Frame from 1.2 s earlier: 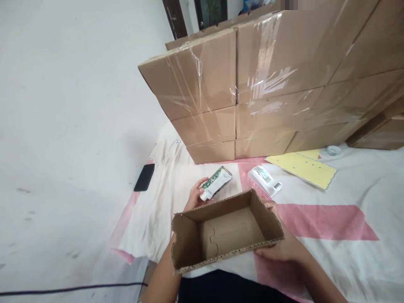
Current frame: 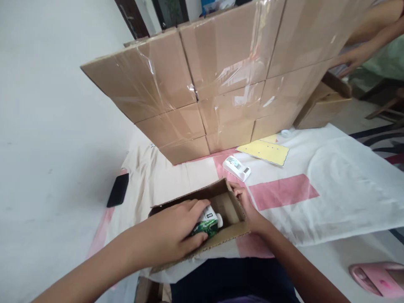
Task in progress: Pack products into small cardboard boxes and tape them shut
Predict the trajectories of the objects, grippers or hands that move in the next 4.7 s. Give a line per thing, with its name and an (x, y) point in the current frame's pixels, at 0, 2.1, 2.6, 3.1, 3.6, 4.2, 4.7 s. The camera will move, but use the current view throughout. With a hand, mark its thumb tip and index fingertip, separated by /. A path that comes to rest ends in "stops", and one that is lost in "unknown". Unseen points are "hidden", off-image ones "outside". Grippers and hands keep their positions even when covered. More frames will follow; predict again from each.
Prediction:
small cardboard box: (201, 221) (193, 216) (197, 213) stops
green and white spouted pouch: (205, 223) (203, 210) hidden hidden hidden hidden hidden
right hand: (226, 230)/(233, 198) (228, 228)/(221, 216) (228, 218)/(221, 201) (242, 194)/(232, 188) (241, 169)/(244, 169) (240, 166)/(243, 168) (247, 170)/(250, 173)

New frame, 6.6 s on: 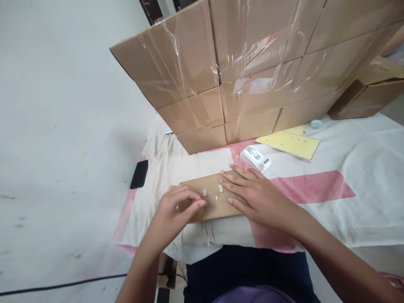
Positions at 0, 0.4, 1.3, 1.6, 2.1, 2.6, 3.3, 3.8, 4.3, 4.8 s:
small cardboard box: (211, 198) (212, 199) (211, 199) (212, 200) (213, 200) (217, 199) outside (366, 90) (357, 93) (357, 93)
piece of clear tape: (206, 196) (214, 200) (212, 195) (212, 195) (213, 198) (212, 196) outside hidden hidden hidden
left hand: (204, 199)/(201, 209) (216, 196)/(211, 200) (218, 200)/(211, 180) (218, 199)/(212, 180) (212, 188)/(211, 181) (213, 201)/(210, 179) (208, 221)/(208, 209) unknown
right hand: (229, 197)/(218, 184) (231, 201)/(219, 185) (231, 201)/(219, 185) (231, 201)/(219, 185) (233, 207)/(222, 185) (241, 217)/(231, 191) outside (348, 92)/(370, 76) (267, 151)/(259, 155) (169, 154)/(166, 141)

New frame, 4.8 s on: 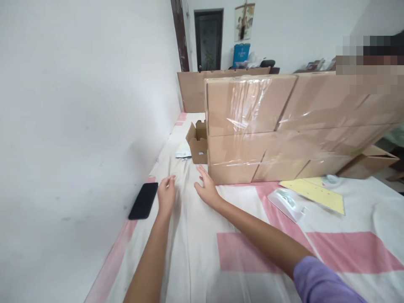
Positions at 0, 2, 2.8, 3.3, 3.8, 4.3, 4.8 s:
small cardboard box: (199, 143) (299, 238) (355, 267) (385, 287) (401, 274) (330, 255) (311, 247)
white Super Meal packet: (184, 151) hidden (240, 209) (360, 235) (354, 257) (315, 259) (307, 259)
right hand: (196, 184)/(195, 168) outside/(255, 284) (348, 276)/(359, 264) (345, 275)/(355, 262) (345, 277)/(367, 268) (347, 268)/(370, 260) (350, 268)/(357, 252)

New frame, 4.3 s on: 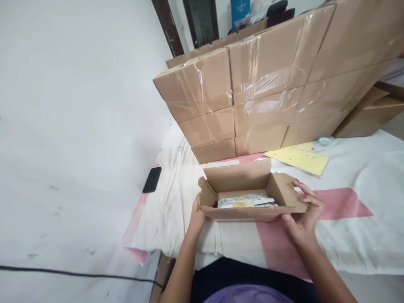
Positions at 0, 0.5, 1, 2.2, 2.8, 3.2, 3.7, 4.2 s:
small cardboard box: (246, 195) (243, 195) (250, 192) (239, 190) (236, 194) stops
left hand: (211, 200)/(207, 199) (192, 184)/(192, 192) (294, 143)/(294, 147) (200, 220)/(199, 199) (211, 199)/(218, 191) (227, 211)/(225, 189) stops
right hand: (279, 209)/(299, 202) (281, 208)/(295, 198) (284, 211)/(293, 197) (267, 214)/(266, 200) (263, 191)/(255, 188) (277, 167)/(275, 172) (272, 166)/(276, 171) (279, 172)/(280, 175)

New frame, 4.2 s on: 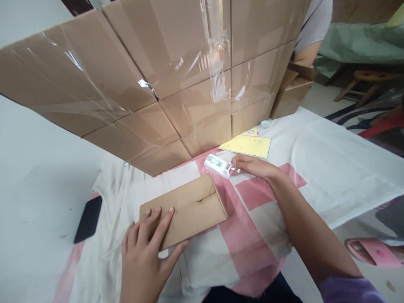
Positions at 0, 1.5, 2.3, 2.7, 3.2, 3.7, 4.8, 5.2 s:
small cardboard box: (183, 210) (183, 211) (168, 237) (157, 245) (171, 223) (186, 218) stops
piece of clear tape: hidden (233, 171) (198, 261) (152, 297) (161, 216) (187, 213) (200, 205) (195, 201)
left hand: (180, 235)/(171, 210) (179, 234)/(171, 210) (190, 291)/(182, 259) (156, 294)/outside (154, 224)/(157, 235) (184, 210)/(181, 216) (197, 194)/(195, 189) (202, 203)/(194, 188)
right hand: (231, 166)/(233, 168) (231, 174)/(236, 175) (210, 280)/(217, 297) (191, 253)/(178, 234) (189, 212)/(176, 199) (210, 197)/(195, 198) (213, 199)/(197, 196) (228, 165)/(222, 158)

